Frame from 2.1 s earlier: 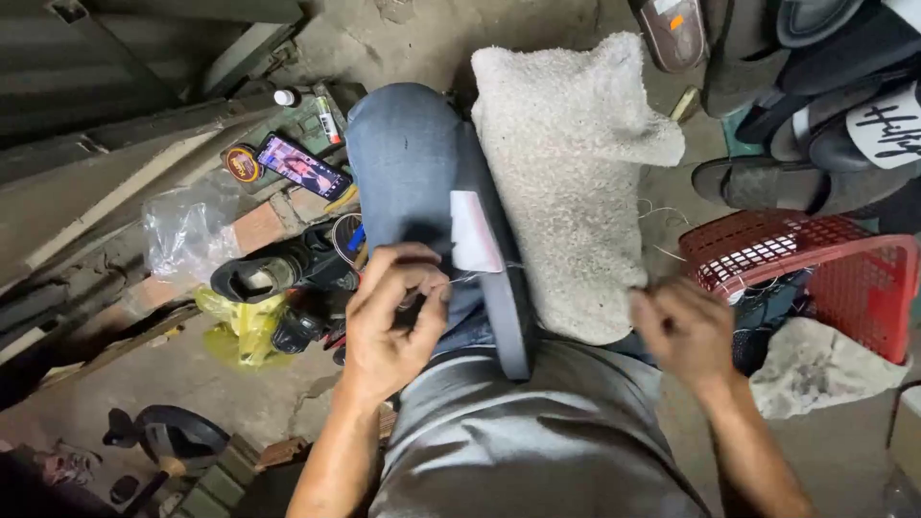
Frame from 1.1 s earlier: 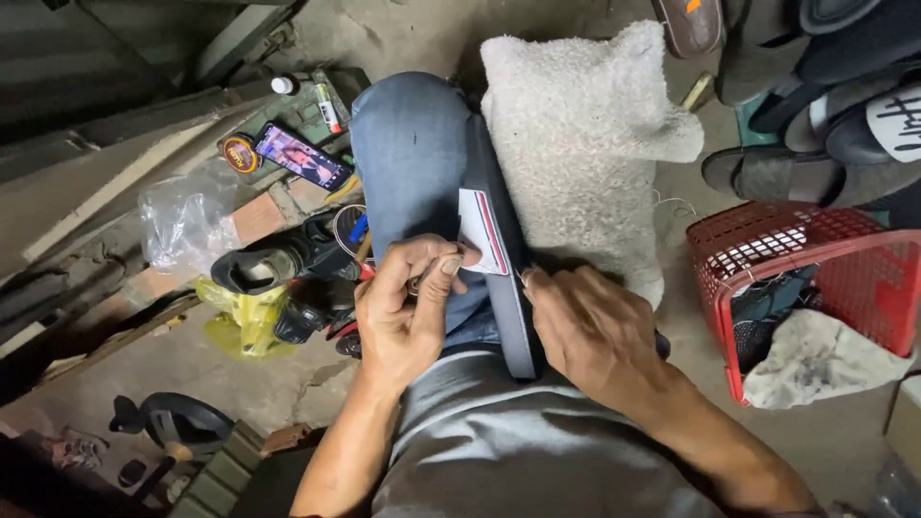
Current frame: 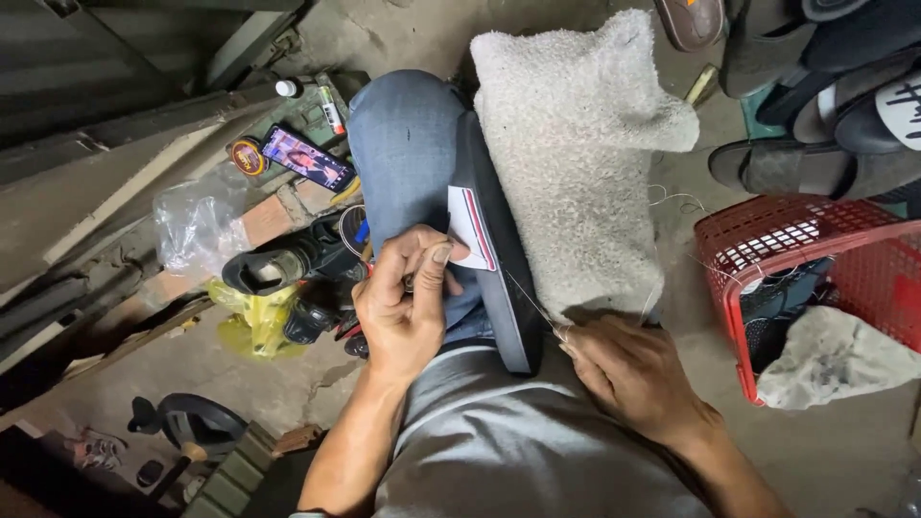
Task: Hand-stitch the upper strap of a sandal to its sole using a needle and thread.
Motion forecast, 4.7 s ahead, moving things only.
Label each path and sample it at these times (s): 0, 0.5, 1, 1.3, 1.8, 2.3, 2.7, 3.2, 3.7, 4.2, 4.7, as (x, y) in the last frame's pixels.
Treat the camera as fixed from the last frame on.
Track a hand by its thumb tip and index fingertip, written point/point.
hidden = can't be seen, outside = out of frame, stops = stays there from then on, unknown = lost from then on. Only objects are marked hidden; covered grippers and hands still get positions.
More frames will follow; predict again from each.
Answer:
black slide sandal with white Tommy strap: (491, 242) (485, 245) (490, 249) (490, 259) (459, 287) (483, 306) (501, 286) (584, 242) (603, 223) (626, 209) (661, 203)
stitching awl with wooden handle: (406, 285) hidden hidden hidden (406, 416) (393, 431) (416, 396) hidden hidden hidden hidden
white thread: (530, 299) (610, 278) hidden hidden hidden (461, 426) (491, 424) hidden hidden hidden hidden
left hand: (440, 248)/(446, 255) (415, 256)/(417, 253) (518, 325)/(467, 249) (500, 329)/(477, 254) (490, 433)/(451, 346) (442, 469)/(445, 321) (479, 425)/(462, 292) (594, 363)/(569, 274) (604, 341)/(588, 248) (626, 353)/(623, 260) (479, 282)/(475, 245)
right hand: (568, 345)/(560, 333) (772, 260)/(738, 288) (544, 297)/(539, 254) (518, 341)/(512, 276) (505, 456)/(498, 391) (515, 442)/(501, 431) (548, 468)/(529, 436) (641, 370)/(639, 330) (636, 325)/(650, 290) (677, 226)/(676, 285) (598, 320)/(679, 270)

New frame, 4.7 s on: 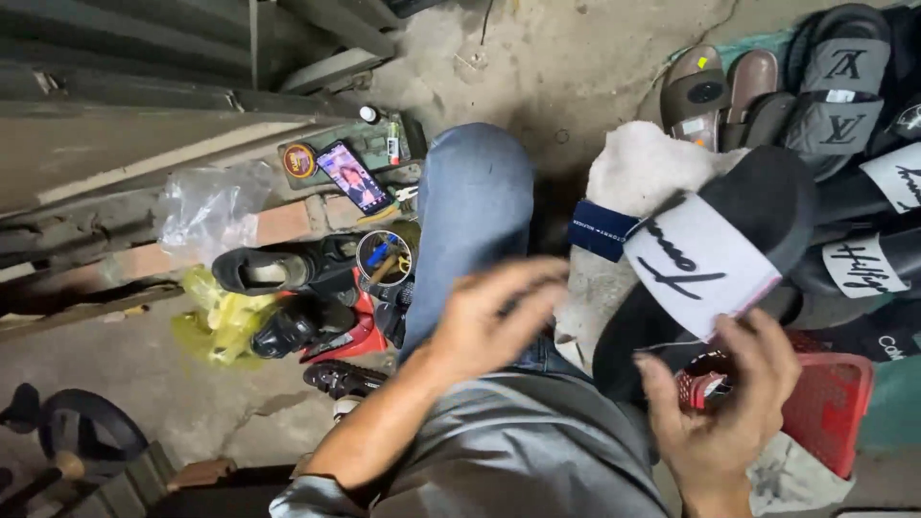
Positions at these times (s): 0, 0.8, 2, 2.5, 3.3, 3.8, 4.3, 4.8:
black slide sandal with white Tommy strap: (705, 273) (743, 270) (715, 280) (717, 283) (730, 301) (722, 293) (709, 292) (696, 291)
lighter with red button: (393, 142) (393, 142) (370, 205) (394, 217) (676, 369) (669, 403) (688, 391) (660, 370)
white thread: hidden hidden hidden hidden (612, 324) (584, 334) (570, 367) (573, 354)
left hand: (560, 300)/(564, 268) (401, 163)/(382, 165) (370, 204)/(378, 189) (394, 215)/(386, 209) (644, 363)/(633, 352) (628, 381)/(620, 371) (622, 374)/(624, 352) (605, 355)/(604, 351)
right hand: (644, 358)/(723, 324) (716, 335)/(782, 327) (713, 331)/(703, 321) (735, 371)/(736, 348) (723, 394)/(728, 377) (679, 375)/(690, 368) (681, 395)/(667, 384) (653, 403)/(643, 395)

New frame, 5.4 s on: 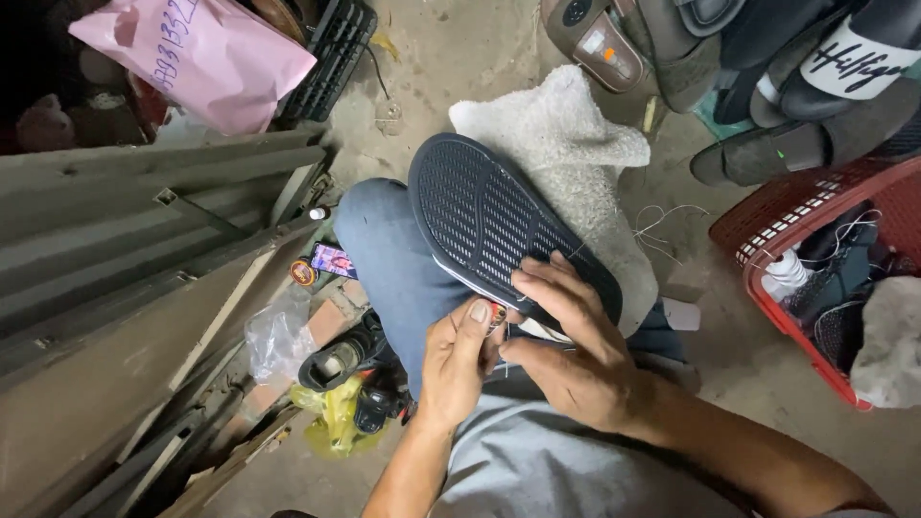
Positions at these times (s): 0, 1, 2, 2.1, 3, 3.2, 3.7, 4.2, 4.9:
black slide sandal with white Tommy strap: (511, 237) (512, 232) (514, 228) (515, 228) (518, 222) (523, 219) (492, 231) (483, 224) (488, 221)
lighter with red button: (495, 315) (502, 310) (504, 298) (506, 302) (497, 307) (492, 319) (440, 280) (471, 251) (478, 246)
white thread: (507, 342) (509, 330) (552, 270) (552, 270) (552, 270) (556, 275) (531, 268) (502, 260) (504, 263)
left hand: (481, 302)/(504, 347) (490, 303)/(507, 337) (531, 296)/(532, 309) (546, 302)/(536, 286) (547, 310)/(528, 300) (538, 312)/(511, 313) (453, 273)/(426, 222) (461, 247)/(458, 289) (464, 258)/(469, 279)
right hand: (510, 344)/(497, 349) (510, 351)/(496, 357) (613, 292)/(605, 284) (626, 285)/(615, 279) (559, 288)/(560, 243) (583, 298)/(567, 281) (550, 301)/(533, 299) (514, 310)/(494, 291) (515, 313)/(495, 294)

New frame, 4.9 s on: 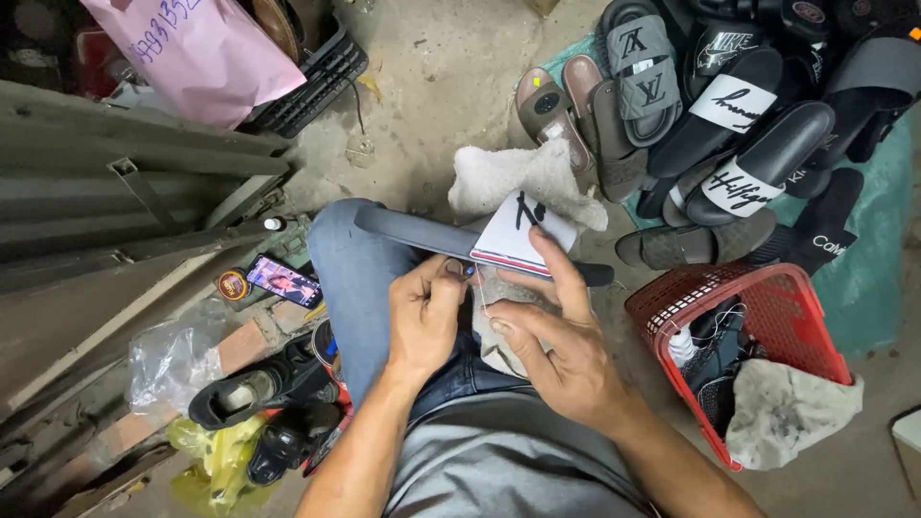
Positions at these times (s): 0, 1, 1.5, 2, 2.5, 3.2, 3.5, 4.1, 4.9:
black slide sandal with white Tommy strap: (492, 245) (493, 245) (484, 291) (491, 294) (493, 286) (492, 284) (491, 283) (489, 290) (491, 327)
lighter with red button: (463, 272) (358, 274) (344, 296) (344, 311) (339, 310) (340, 312) (339, 311) (341, 310) (322, 361)
stitching awl with wooden handle: hidden hidden (371, 345) (379, 360) (380, 360) (381, 361) (381, 361) (383, 362) (333, 366)
left hand: (449, 280)/(451, 301) (398, 258)/(374, 260) (376, 291)/(371, 258) (376, 307)/(369, 271) (373, 299)/(371, 276) (373, 299)/(371, 281) (372, 299)/(371, 280) (376, 304)/(365, 267) (390, 336)/(375, 306)
right hand: (507, 329)/(487, 312) (524, 326)/(511, 321) (665, 336)/(645, 342) (632, 291)/(586, 324) (633, 279)/(583, 296) (634, 277)/(589, 282) (630, 274)/(584, 286) (610, 293)/(585, 313) (591, 318)/(583, 307)

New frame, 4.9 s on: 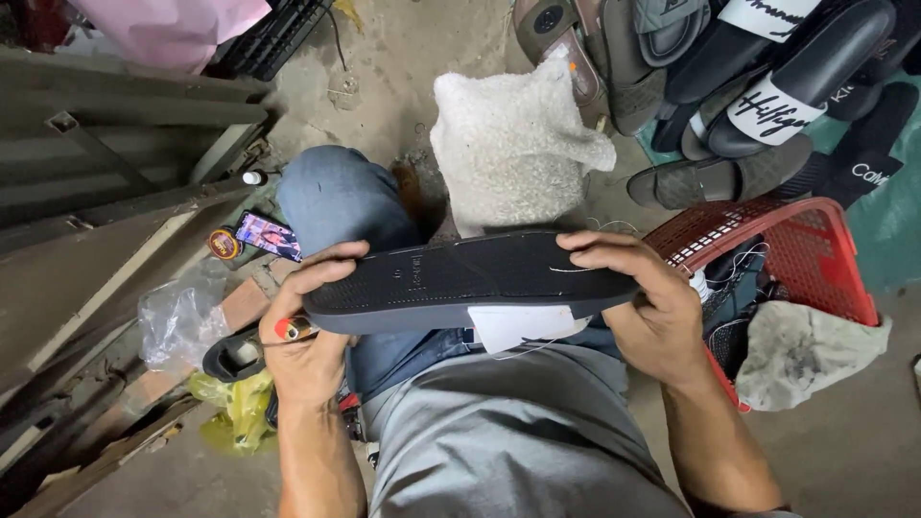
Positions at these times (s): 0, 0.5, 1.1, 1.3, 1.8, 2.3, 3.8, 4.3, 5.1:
black slide sandal with white Tommy strap: (472, 285) (468, 273) (617, 111) (651, 140) (642, 180) (630, 210) (651, 205) (688, 244) (643, 212)
lighter with red button: (286, 329) (285, 306) (252, 262) (246, 246) (222, 283) hidden (322, 226) (315, 207) (324, 199)
stitching awl with wooden handle: (299, 334) (301, 314) (327, 318) (309, 303) (299, 337) hidden (335, 264) (334, 253) (281, 320)
left hand: (360, 300)/(344, 267) (349, 288)/(324, 253) (298, 252)/(303, 231) (291, 240)/(307, 227) (275, 278)/(291, 258) (198, 327)/(212, 304) (304, 230)/(304, 231) (296, 213)/(311, 217) (294, 301)/(301, 306)
right hand: (585, 271)/(575, 259) (587, 259)/(570, 232) (634, 212)/(659, 250) (640, 210)/(622, 218) (635, 226)/(604, 232) (630, 248)/(609, 257) (680, 255)/(630, 270) (713, 280)/(683, 275) (664, 233)/(632, 254)

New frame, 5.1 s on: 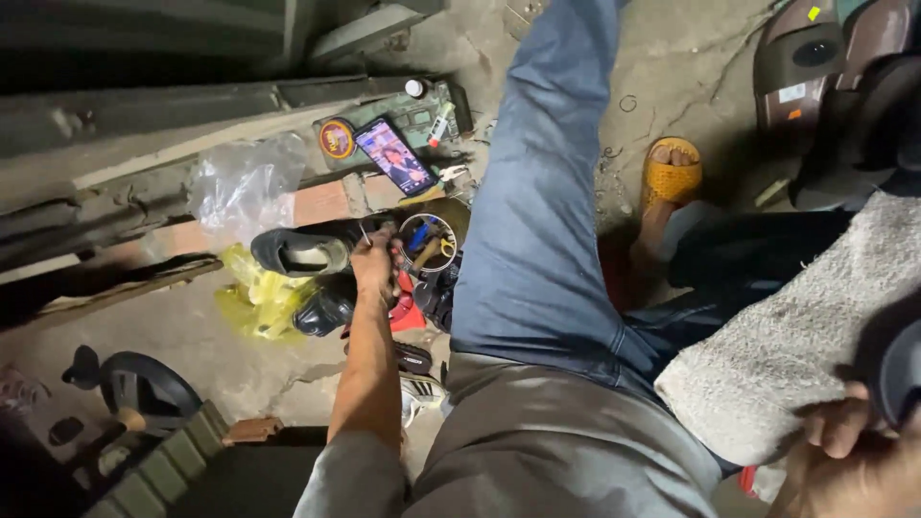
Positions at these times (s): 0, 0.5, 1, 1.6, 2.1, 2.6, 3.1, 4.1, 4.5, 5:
black slide sandal with white Tommy strap: (898, 367) outside outside outside outside outside outside outside stops
stitching awl with wooden handle: (368, 245) (406, 210) (465, 155) (459, 123) (475, 130) (474, 136) (470, 137) (478, 116) (493, 121) (494, 128)
left hand: (386, 230)/(393, 239) (427, 207)/(443, 205) (489, 150)/(495, 188) (486, 123)/(472, 124) (499, 126)/(480, 138) (495, 137)/(490, 139) (494, 136)/(487, 139) (505, 121)/(479, 120) (520, 125)/(493, 123) (518, 132)/(490, 127)
right hand: outside/(849, 395) (853, 430)/(863, 449) (797, 372)/(793, 379) (866, 370)/(836, 383) (837, 362)/(808, 342) (852, 353)/(824, 365) outside/(884, 362) outside outside outside

